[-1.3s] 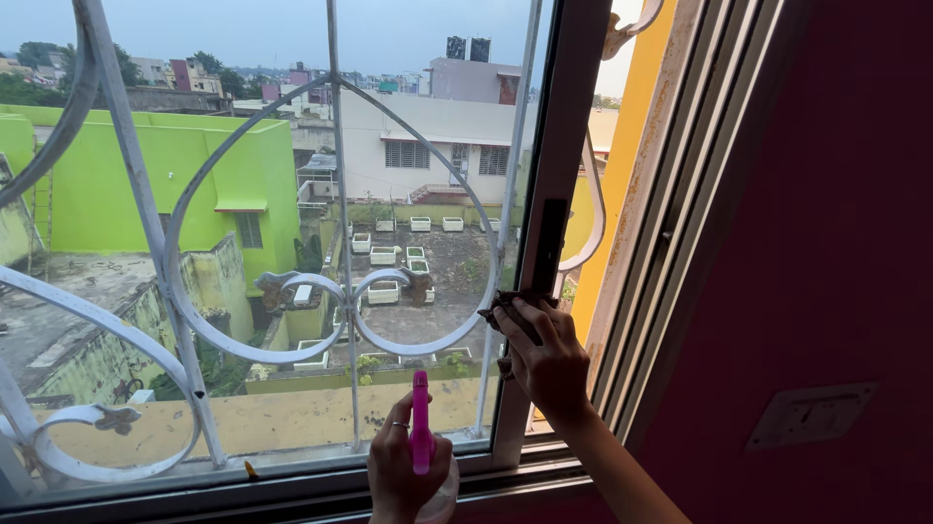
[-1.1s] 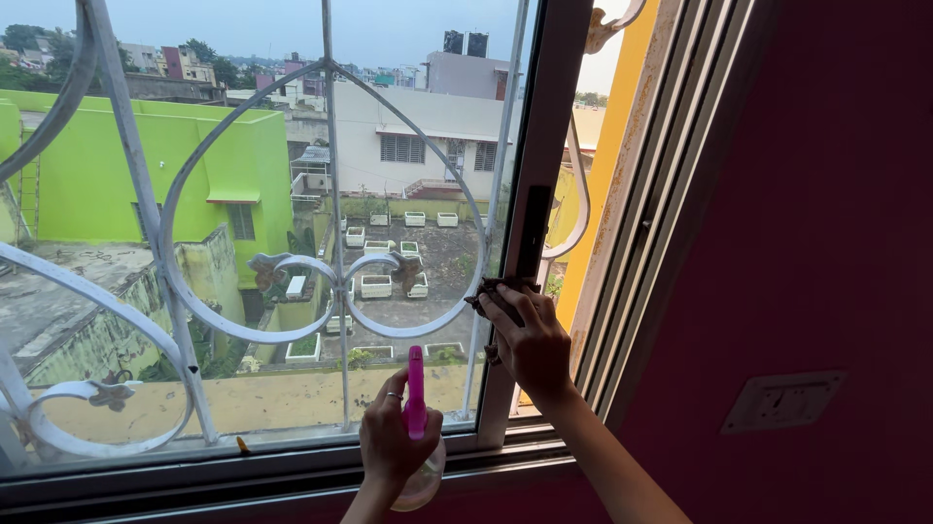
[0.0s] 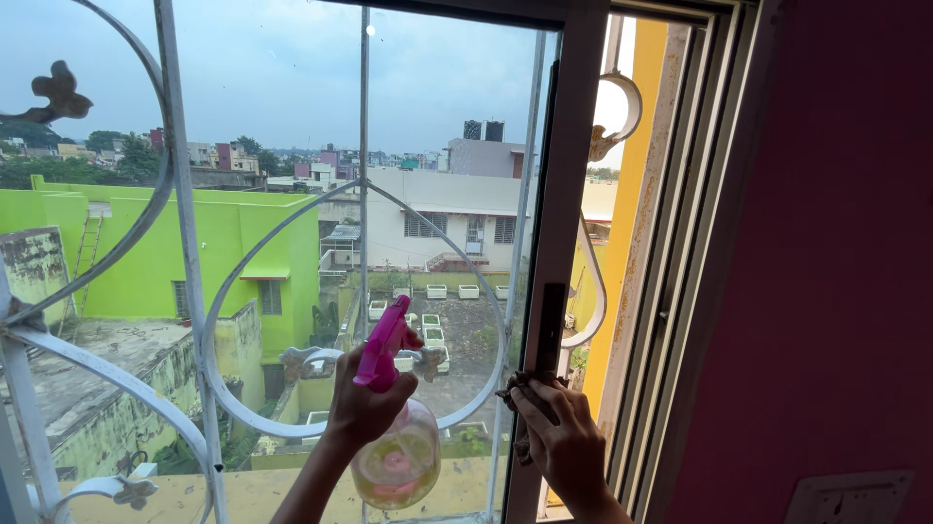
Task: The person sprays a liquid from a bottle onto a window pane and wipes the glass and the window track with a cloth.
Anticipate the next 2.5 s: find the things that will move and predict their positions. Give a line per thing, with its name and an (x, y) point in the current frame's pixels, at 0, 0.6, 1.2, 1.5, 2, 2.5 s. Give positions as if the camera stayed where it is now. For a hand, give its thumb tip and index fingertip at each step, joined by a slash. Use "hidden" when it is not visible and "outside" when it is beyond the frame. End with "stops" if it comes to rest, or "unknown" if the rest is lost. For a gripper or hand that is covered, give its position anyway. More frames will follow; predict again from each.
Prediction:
clear spray bottle with pink trigger: (392, 422) (392, 422) (397, 425) (393, 422) (386, 470) (334, 517)
small dark cloth: (525, 393) (541, 258) (534, 357) (537, 327) (507, 412) (472, 324)
left hand: (407, 378)/(414, 338) (408, 377)/(415, 335) (414, 376)/(419, 340) (412, 375)/(414, 338) (413, 419)/(411, 376) (356, 470)/(353, 415)
right hand: (527, 410)/(516, 388) (543, 273)/(541, 252) (546, 360)/(544, 336) (552, 329)/(551, 306) (512, 421)/(510, 398) (476, 341)/(469, 324)

